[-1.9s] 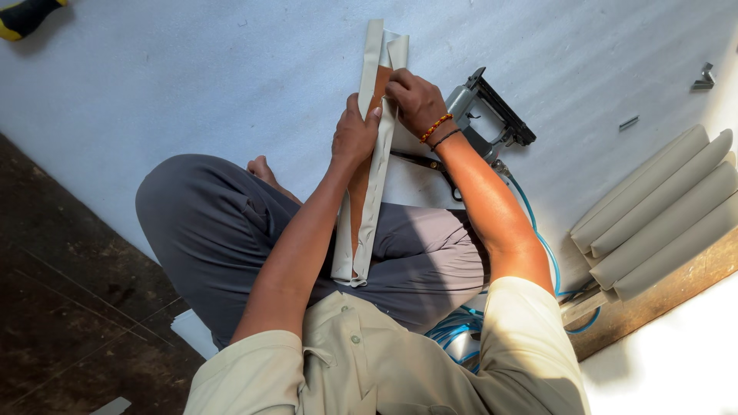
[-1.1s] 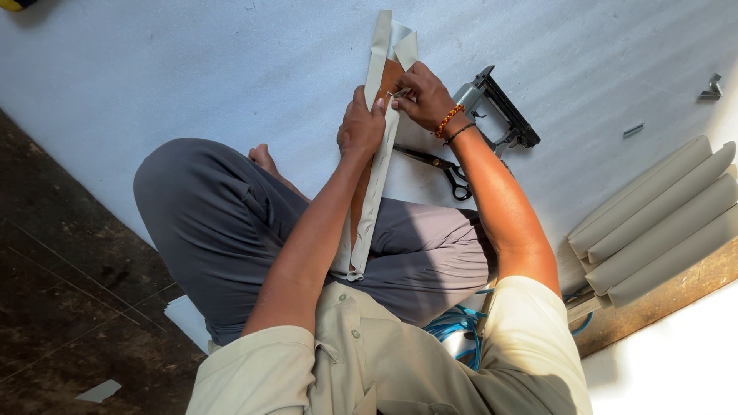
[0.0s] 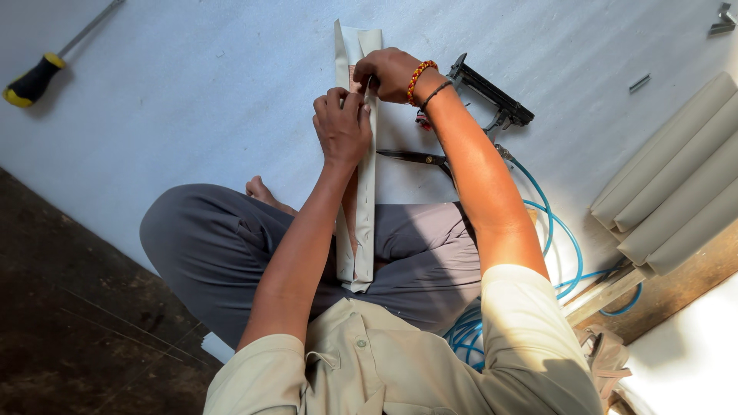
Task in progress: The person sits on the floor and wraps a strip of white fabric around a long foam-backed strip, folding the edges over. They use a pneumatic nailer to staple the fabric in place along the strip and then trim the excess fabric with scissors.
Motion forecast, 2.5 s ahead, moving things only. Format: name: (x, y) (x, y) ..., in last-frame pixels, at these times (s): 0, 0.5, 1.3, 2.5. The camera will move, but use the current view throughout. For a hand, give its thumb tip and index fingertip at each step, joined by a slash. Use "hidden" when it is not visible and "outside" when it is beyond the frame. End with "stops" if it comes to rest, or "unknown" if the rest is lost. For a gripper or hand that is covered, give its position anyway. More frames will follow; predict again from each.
long strip wrapped in white fabric: (361, 161) (352, 162) (343, 166) (343, 169)
left hand: (367, 110)/(359, 102) (364, 79)/(344, 80) (324, 67)/(330, 96) (325, 52)/(330, 81)
right hand: (376, 85)/(361, 79) (346, 73)/(352, 58) (332, 180)/(362, 130) (329, 128)/(346, 59)

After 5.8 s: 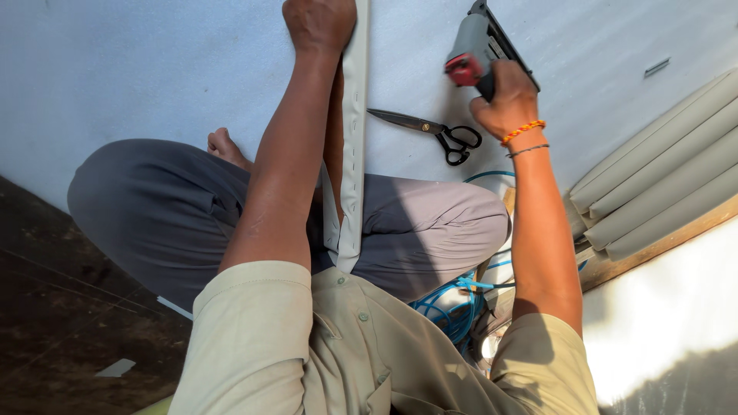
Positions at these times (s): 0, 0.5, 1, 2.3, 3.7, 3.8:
long strip wrapped in white fabric: (352, 115) (356, 111) (360, 107) (324, 99) (340, 123) (344, 118)
gray and red pneumatic staple gun: (484, 55) (411, 2) outside (469, 56) (471, 56) (470, 48)
right hand: (476, 95)/(488, 72) (437, 32)/(440, 1) (450, 12)/outside (315, 108)/(342, 55) (443, 92)/(469, 65) (453, 87)/(468, 65)

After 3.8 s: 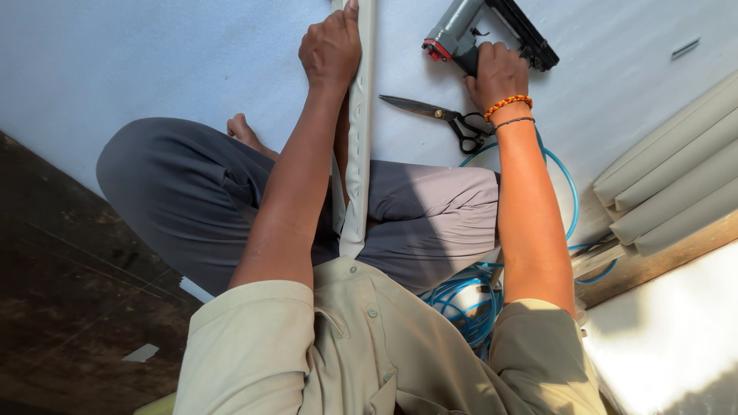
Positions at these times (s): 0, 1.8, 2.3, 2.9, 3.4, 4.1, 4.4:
long strip wrapped in white fabric: (359, 110) (381, 115) (370, 120) (354, 127) (309, 157) (310, 191) (343, 243)
gray and red pneumatic staple gun: (484, 35) (396, 20) (535, 88) (522, 118) stops
left hand: (351, 1)/(348, 37) (381, 9)/(371, 31) unknown
right hand: (468, 78)/(484, 54) (446, 47)/(449, 9) (494, 105)/(502, 82) (347, 133)/(364, 100) (344, 232)/(337, 192) (450, 266)/(469, 255) (499, 185)/(503, 145)

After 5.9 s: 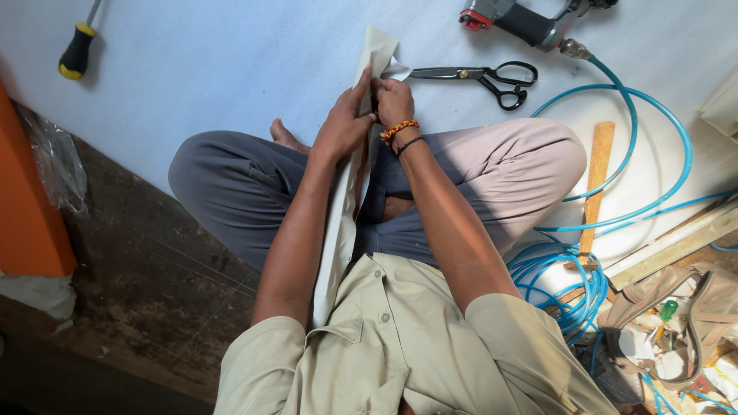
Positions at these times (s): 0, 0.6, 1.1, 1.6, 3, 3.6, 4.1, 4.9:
long strip wrapped in white fabric: (349, 179) (350, 185) (360, 179) (363, 178) (350, 138) (343, 121) (351, 123) (357, 110)
gray and red pneumatic staple gun: (525, 16) (505, 3) outside (386, 73) (524, 0) stops
left hand: (374, 118)/(368, 60) (368, 124)/(359, 77) (371, 123)/(361, 77) (373, 124)/(363, 79) (340, 110)/(334, 84) (317, 88)/(318, 68) (320, 79)/(335, 96) (320, 44)/(345, 66)
right hand: (374, 73)/(366, 87) (507, 6)/outside (530, 14)/outside (424, 79)/(426, 62) (407, 115)/(397, 105) (346, 194)/(351, 138) (332, 175)/(368, 111) (348, 178)/(382, 119)

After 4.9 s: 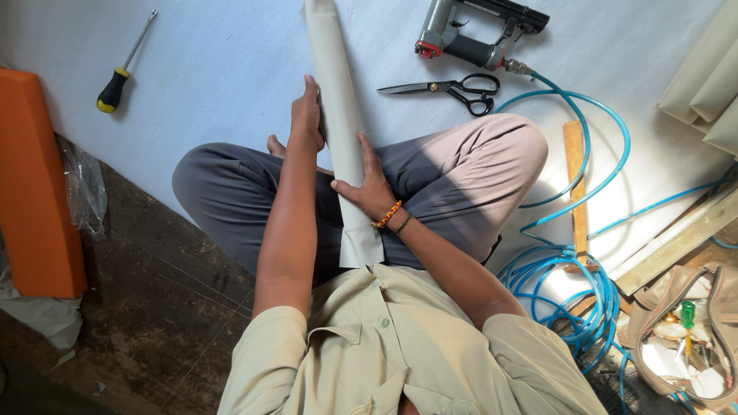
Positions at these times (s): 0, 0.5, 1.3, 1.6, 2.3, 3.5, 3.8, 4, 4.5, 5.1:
long strip wrapped in white fabric: (341, 127) (345, 78) (334, 61) (337, 68) (335, 61) (329, 57) (331, 68) (332, 70) (343, 64) (367, 63)
left hand: (308, 75)/(332, 95) (312, 12)/(327, 43) (309, 11)/(325, 46) (311, 20)/(326, 56) (313, 11)/(330, 41) outside/(320, 25) outside/(320, 37) outside/(320, 39) outside/(332, 32) outside/(350, 23)
right hand: (334, 184)/(362, 131) (336, 126)/(357, 74) (326, 84)/(341, 12) (333, 93)/(343, 24) (329, 80)/(341, 3) (322, 80)/(343, 10) (326, 81)/(330, 6) (330, 85)/(324, 12) (339, 74)/(325, 3) (474, 59)/(479, 37)

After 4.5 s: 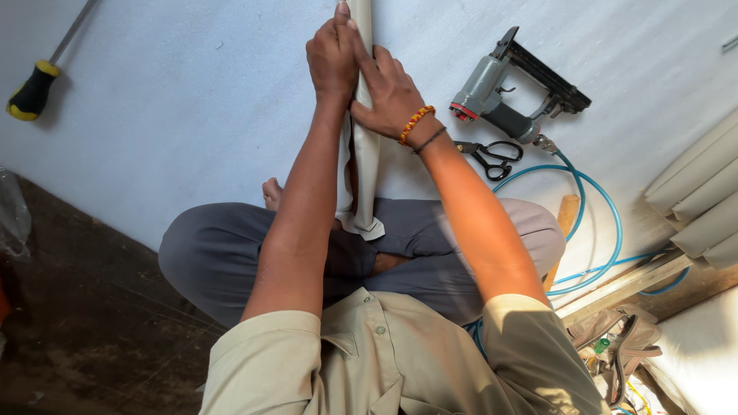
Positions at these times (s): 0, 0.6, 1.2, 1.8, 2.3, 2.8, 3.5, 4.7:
long strip wrapped in white fabric: (362, 96) (387, 92) (394, 95) (390, 90) (371, 93) (382, 143) (379, 101) (393, 94)
gray and red pneumatic staple gun: (517, 90) (516, 74) (399, 1) outside (546, 61) stops
left hand: (341, 4)/(350, 44) (371, 3)/(374, 36) outside/(377, 28) outside/(375, 28) (377, 10)/(352, 8) (347, 170)/(378, 87) (382, 121)/(355, 60) (403, 112)/(392, 17)
right hand: (355, 105)/(357, 29) (505, 115)/(517, 95) (438, 31)/(437, 2) (523, 37)/outside (372, 158)/(401, 131) (503, 141)/(501, 122) (425, 33)/(409, 45) (437, 17)/(400, 29)

